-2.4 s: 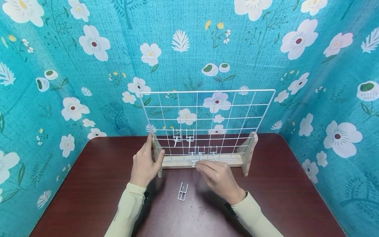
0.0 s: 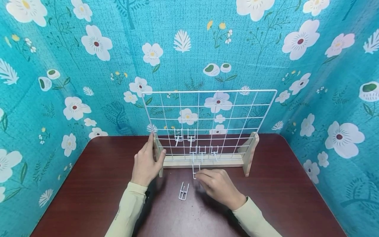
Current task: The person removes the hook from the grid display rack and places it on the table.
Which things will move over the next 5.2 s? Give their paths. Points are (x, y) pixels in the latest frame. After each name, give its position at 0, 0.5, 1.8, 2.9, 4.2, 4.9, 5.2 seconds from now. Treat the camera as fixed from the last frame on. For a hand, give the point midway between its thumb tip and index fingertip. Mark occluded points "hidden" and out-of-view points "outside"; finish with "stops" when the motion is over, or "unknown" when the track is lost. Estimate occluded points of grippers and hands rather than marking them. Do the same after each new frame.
white metal hook: (197, 171) (196, 176) (196, 184) (196, 189) (195, 193) stops
right hand: (200, 178) (201, 181) (199, 188) (199, 190) (198, 187) (197, 177) (197, 175)

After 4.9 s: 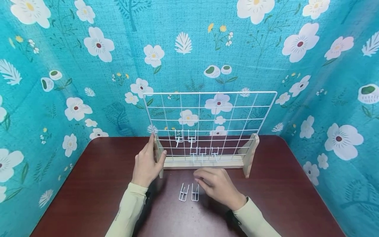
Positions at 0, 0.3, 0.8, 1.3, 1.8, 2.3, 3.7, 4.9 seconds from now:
right hand: (197, 178) (197, 175) (198, 170) (200, 164) (199, 162) (199, 159) (197, 151) (194, 148)

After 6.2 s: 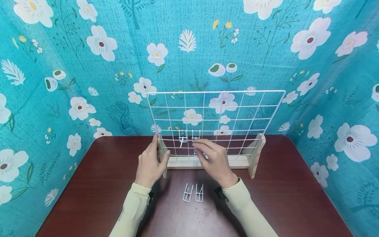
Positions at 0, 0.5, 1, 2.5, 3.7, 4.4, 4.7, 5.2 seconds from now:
white metal hook: (196, 137) (196, 137) (197, 137) (198, 139) (199, 145) (201, 148) (203, 150) (204, 157)
right hand: (197, 147) (197, 146) (197, 144) (198, 147) (200, 154) (202, 156) (203, 158) (205, 168)

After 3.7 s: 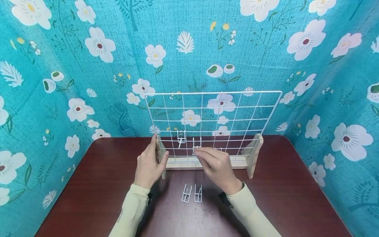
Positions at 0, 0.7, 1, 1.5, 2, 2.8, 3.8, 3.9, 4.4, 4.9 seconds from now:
white metal hook: (197, 145) (199, 149) (201, 151) (202, 158) (205, 165) (208, 172) (209, 177) (209, 178) (209, 181) (209, 185)
right hand: (198, 154) (200, 157) (202, 158) (203, 168) (208, 177) (211, 180) (213, 185) (213, 185) (212, 186) (212, 189)

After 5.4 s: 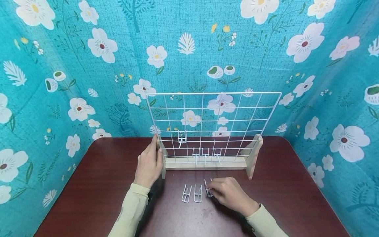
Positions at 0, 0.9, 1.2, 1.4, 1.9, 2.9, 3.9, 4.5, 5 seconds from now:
right hand: (211, 191) (213, 189) (213, 189) (213, 189) (213, 184) (206, 173) (196, 163) (191, 158) (190, 155)

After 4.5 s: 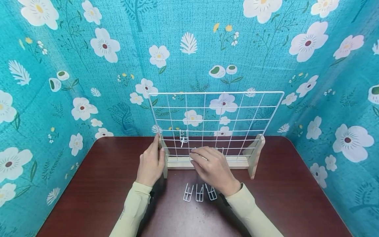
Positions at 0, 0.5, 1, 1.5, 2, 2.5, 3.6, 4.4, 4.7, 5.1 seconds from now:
white metal hook: (184, 138) (184, 138) (184, 138) (184, 138) (184, 138) (183, 137) (184, 136) (181, 141) (184, 145) (188, 150)
right hand: (193, 158) (192, 154) (187, 151) (185, 148) (182, 147) (183, 146) (182, 143) (181, 150) (185, 153) (188, 158)

